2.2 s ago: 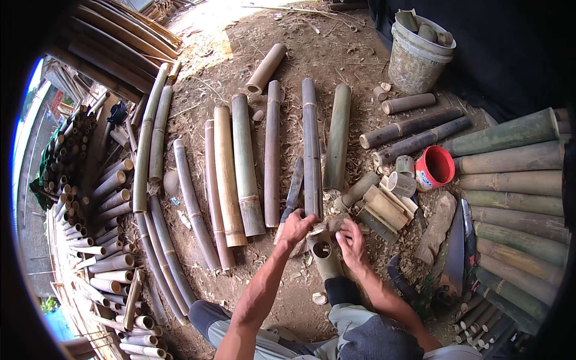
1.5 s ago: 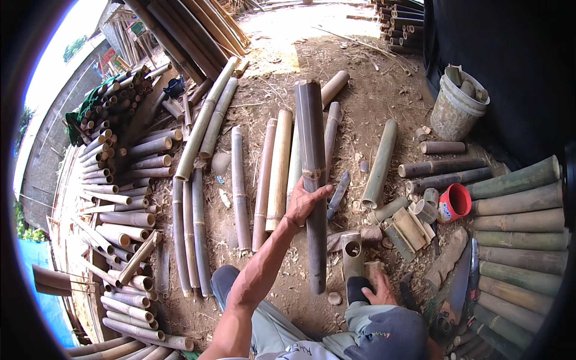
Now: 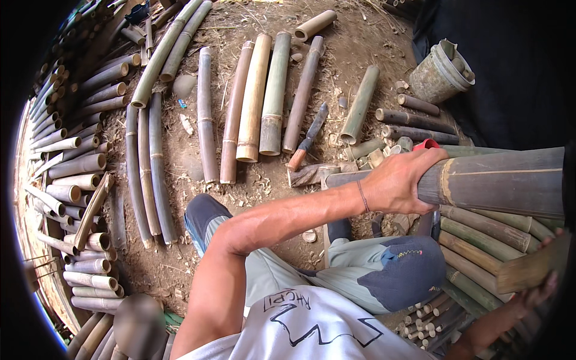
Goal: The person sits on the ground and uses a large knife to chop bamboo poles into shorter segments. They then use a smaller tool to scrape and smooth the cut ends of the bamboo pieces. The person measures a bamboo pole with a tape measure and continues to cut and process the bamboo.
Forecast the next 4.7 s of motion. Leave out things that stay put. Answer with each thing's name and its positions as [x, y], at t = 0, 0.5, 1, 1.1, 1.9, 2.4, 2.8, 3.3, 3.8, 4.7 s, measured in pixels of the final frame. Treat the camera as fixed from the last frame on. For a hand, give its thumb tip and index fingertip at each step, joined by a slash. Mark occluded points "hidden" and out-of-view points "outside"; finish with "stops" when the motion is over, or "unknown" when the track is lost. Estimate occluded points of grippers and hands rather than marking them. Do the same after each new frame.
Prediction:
long dark bamboo pole: [441, 183] [442, 181] [446, 203] [450, 216] [220, 151] [228, 128] stops
pale wooden club mallet: [533, 268] [533, 269] [533, 270] [515, 246] [365, 221] stops
curved carving knife with dark handle: [377, 223] [377, 223] [376, 231] [376, 232] [375, 241] [348, 202] [316, 211] [334, 223] [318, 209] [326, 216]
left hand: [434, 207]/[446, 158] [424, 205]/[442, 165] [423, 220]/[440, 177] [426, 233]/[444, 191] [220, 111]/[197, 106] [325, 224]/[323, 208] [295, 212]/[299, 207] [338, 239]/[331, 233] [295, 207]/[299, 200] [309, 229]/[310, 220]

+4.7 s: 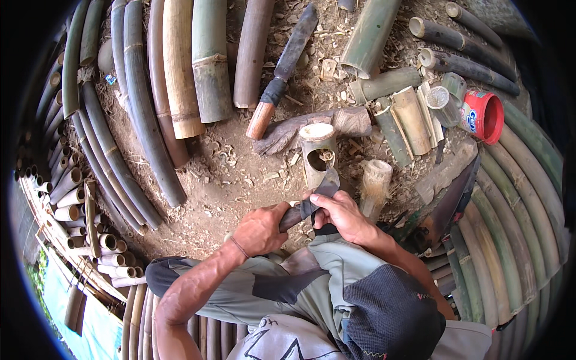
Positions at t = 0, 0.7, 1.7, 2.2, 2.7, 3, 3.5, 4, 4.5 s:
curved carving knife with dark handle: [311, 203] [375, 187] [322, 194] [356, 187] [334, 196] [318, 195] [353, 170] [354, 126] [359, 196]
left hand: [282, 230]/[285, 214] [383, 251]/[378, 211] [323, 181]/[312, 200] [349, 175]/[367, 170] [332, 186]/[342, 201] [319, 180]/[309, 198] [352, 164]/[359, 186] [305, 159]/[335, 158] [349, 235]/[339, 205]
right hand: [313, 197]/[304, 201] [365, 213]/[368, 181] [316, 210]/[319, 191] [372, 195]/[370, 177] [345, 216]/[340, 190] [313, 215]/[318, 184] [364, 182]/[363, 168] [333, 156]/[336, 155] [389, 205]/[398, 187]

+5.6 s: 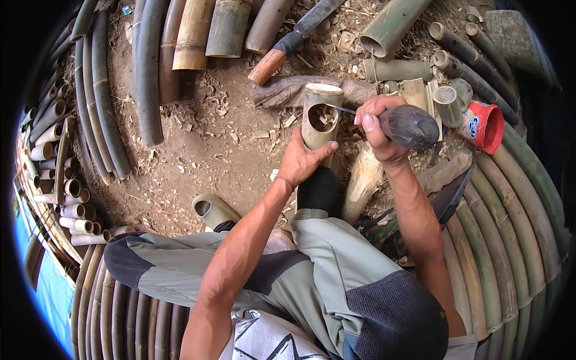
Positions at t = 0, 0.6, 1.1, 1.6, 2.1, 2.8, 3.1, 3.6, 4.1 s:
curved carving knife with dark handle: [383, 120] [401, 121] [339, 192] [335, 190] [344, 175] [330, 188] [327, 176] [375, 110] [371, 99]
left hand: [335, 144]/[311, 129] [337, 142]/[317, 123] [328, 145]/[319, 123] [334, 144]/[322, 125] [338, 136]/[314, 126] [326, 141]/[319, 122] [326, 134]/[320, 125] [325, 132]/[312, 120] [336, 119]/[317, 128]
right hand: [356, 120]/[364, 111] [405, 104]/[401, 114] [319, 202]/[328, 193] [326, 206]/[327, 197] [338, 189]/[338, 183] [326, 206]/[328, 197] [325, 193]/[327, 187] [358, 108]/[364, 109] [359, 93]/[365, 93]

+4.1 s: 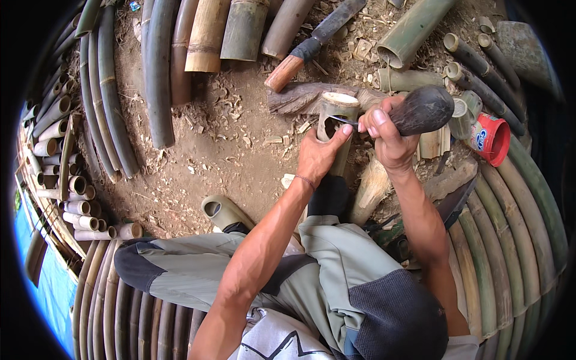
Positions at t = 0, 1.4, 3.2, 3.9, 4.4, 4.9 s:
long dark bamboo pole: [157, 67] hidden outside outside [465, 359] [514, 324]
pale wooden club mallet: [372, 189] [372, 189] hidden hidden hidden [376, 211]
curved carving knife with dark handle: [392, 120] [401, 186] stops
left hand: [350, 129]/[329, 135] [151, 156]/[181, 92] unknown
right hand: [378, 109]/[384, 109] [371, 202]/[389, 197] unknown

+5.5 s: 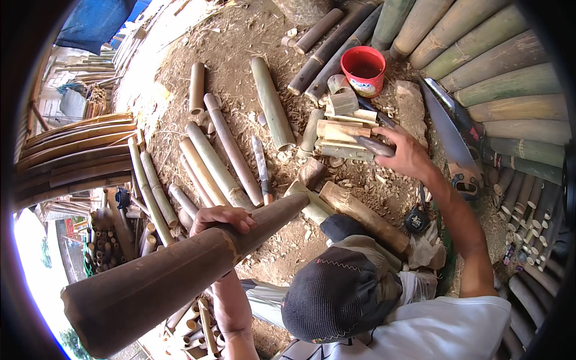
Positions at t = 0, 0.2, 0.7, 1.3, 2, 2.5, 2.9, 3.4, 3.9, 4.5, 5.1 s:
long dark bamboo pole: [225, 245] [229, 246] [234, 252] [236, 243] [230, 248] [238, 253] [178, 193] [222, 123] [235, 157] stops
green bamboo tube with a round side hole: [317, 210] [317, 210] [317, 210] [317, 210] [317, 210] [317, 210] [317, 210] [317, 210] [321, 208] [336, 224] [261, 73]
curved carving knife with dark handle: [371, 144] [368, 153] [330, 216] [366, 151] [369, 156] stops
left hand: [186, 249]/[223, 216] [191, 246]/[233, 228] [172, 250]/[232, 230] [247, 246]/[225, 209] [288, 222]/[268, 205] [286, 236]/[261, 220] [202, 206]/[203, 190] [318, 219]/[309, 224] [329, 201]/[326, 204] [333, 208]/[314, 210] [284, 73]/[252, 73]
right hand: [378, 160]/[373, 128] [381, 179]/[375, 156] [348, 219]/[341, 205] [370, 166]/[374, 152] [254, 273]/[233, 253] [254, 282]/[230, 258] [247, 247]/[215, 186] [275, 155]/[273, 131] [411, 226]/[408, 213] [426, 234]/[427, 222] [427, 237]/[428, 226]

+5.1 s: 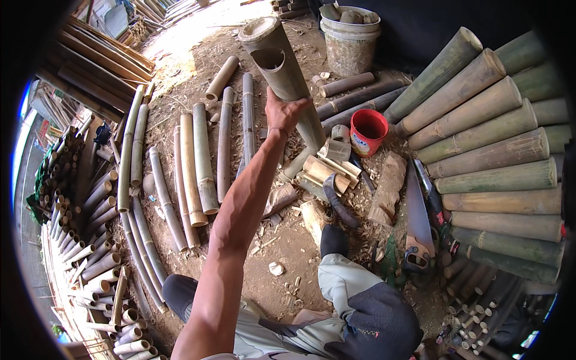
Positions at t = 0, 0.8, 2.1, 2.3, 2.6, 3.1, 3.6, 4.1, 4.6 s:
green bamboo tube with a round side hole: [292, 90] [277, 227] [283, 239] [283, 237] [277, 234] [272, 228] stops
curved carving knife with dark handle: [338, 202] [338, 202] [338, 202] [338, 202] [338, 202] [338, 202] [340, 204] [349, 191] [304, 221]
black tape measure with green tape: hidden hidden hidden hidden [386, 252] [284, 236] [280, 266] stops
rough brown wooden log: [279, 200] [279, 200] [272, 209] [265, 211] stops
left hand: [308, 99]/[284, 87] [288, 246]/[298, 244] [255, 225]/[245, 214] [291, 238]/[275, 235] [284, 233]/[275, 227] [291, 239]/[281, 222] [278, 262]/[280, 255] [277, 258]/[279, 254] [281, 257]/[280, 252]
right hand: [366, 295]/[370, 285] [371, 274]/[375, 264] [377, 273]/[387, 257] [376, 271]/[388, 253] [375, 264]/[391, 237] [298, 237]/[292, 221] [328, 182]/[332, 176] [341, 197]/[345, 187] [292, 223]/[297, 218]

